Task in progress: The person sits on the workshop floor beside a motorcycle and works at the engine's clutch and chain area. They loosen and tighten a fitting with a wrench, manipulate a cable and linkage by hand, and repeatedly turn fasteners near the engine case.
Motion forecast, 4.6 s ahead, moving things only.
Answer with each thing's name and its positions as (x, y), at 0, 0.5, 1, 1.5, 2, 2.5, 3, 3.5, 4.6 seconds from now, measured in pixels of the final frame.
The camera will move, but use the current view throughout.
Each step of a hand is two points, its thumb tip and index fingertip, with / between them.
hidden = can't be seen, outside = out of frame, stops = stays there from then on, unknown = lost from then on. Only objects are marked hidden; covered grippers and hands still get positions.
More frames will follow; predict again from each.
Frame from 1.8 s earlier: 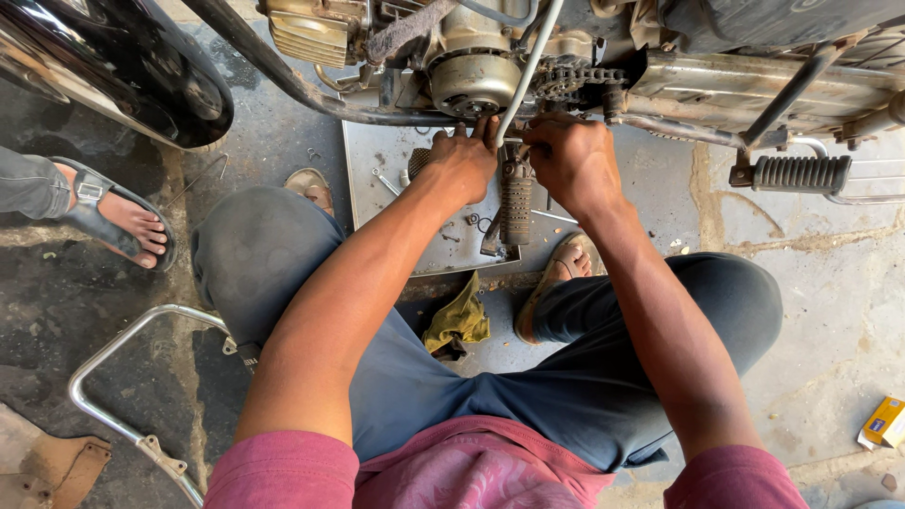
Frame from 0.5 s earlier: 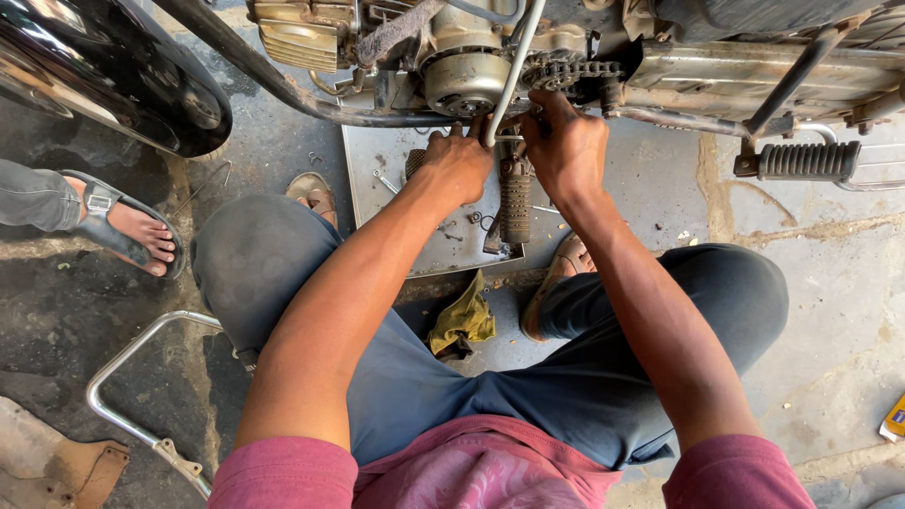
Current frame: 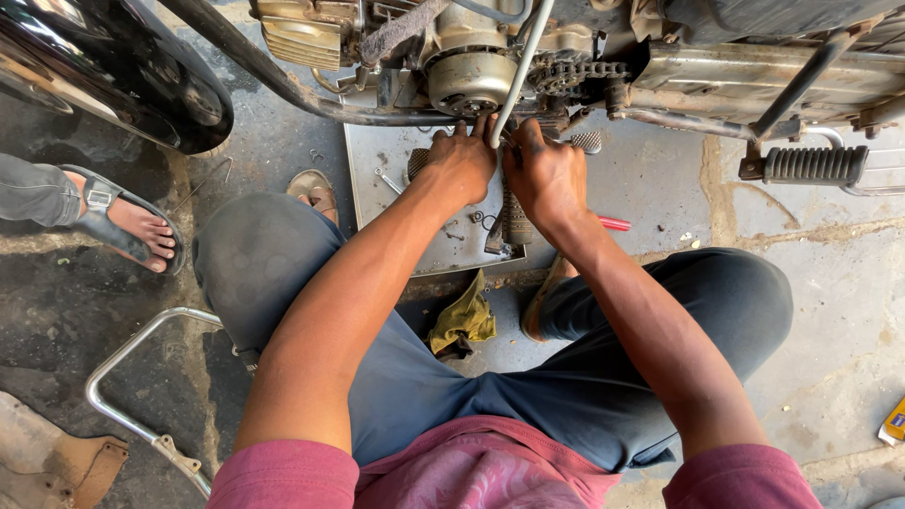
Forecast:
small metal wrench: (511, 137) (518, 115) (531, 131) (515, 133) (511, 134) (518, 116) (528, 122) (511, 136) (535, 124)
left hand: (466, 177)/(489, 115) (462, 177)/(492, 123) (459, 181)/(486, 114) (462, 180)/(489, 112) (463, 177)/(486, 130) (472, 180)/(475, 165) (463, 180)/(473, 158) (465, 180)/(481, 123) (466, 177)/(480, 126)
right hand: (508, 145)/(522, 140) (526, 95)/(539, 71) (544, 131)/(546, 122) (542, 169)/(517, 156) (538, 169)/(509, 148) (526, 102)/(533, 77) (548, 121)/(558, 115) (520, 146)/(523, 142) (546, 129)/(548, 113)

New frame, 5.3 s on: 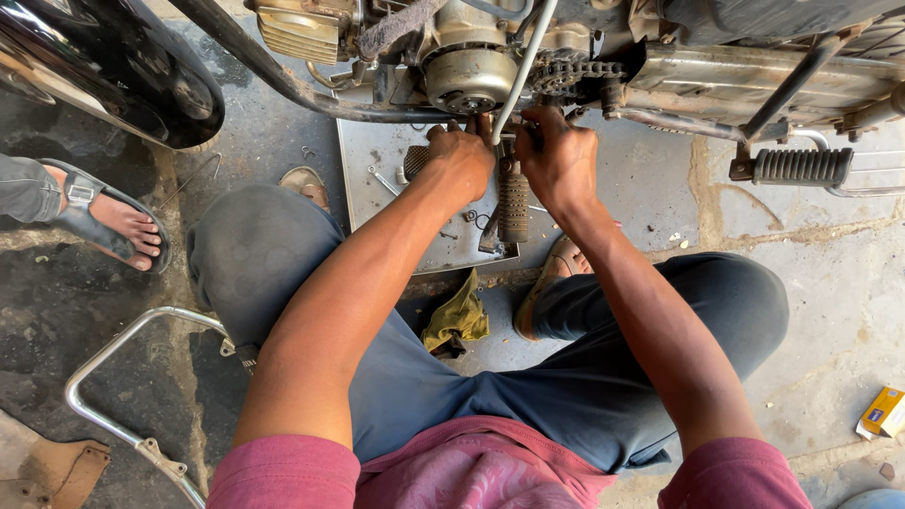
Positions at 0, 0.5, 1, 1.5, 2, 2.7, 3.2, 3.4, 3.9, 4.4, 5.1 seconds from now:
small metal wrench: (519, 126) (525, 108) (529, 120) (517, 138) (523, 109) (518, 125) (512, 132) (518, 111) (531, 120) (527, 122) (506, 130)
left hand: (459, 177)/(467, 161) (465, 177)/(474, 158) (465, 168)/(479, 118) (458, 165)/(481, 110) (459, 168)/(483, 112) (461, 168)/(481, 110) (464, 169)/(484, 107) (461, 172)/(477, 135) (461, 172)/(481, 112) (464, 174)/(474, 142) (469, 172)/(478, 130)
right hand: (524, 128)/(528, 111) (535, 99)/(547, 81) (547, 116)/(547, 107) (525, 149)/(527, 132) (540, 89)/(543, 69) (536, 133)/(540, 129) (521, 139)/(532, 138) (535, 95)/(542, 89) (547, 119)/(548, 108) (544, 132)/(544, 111) (523, 146)/(513, 129)

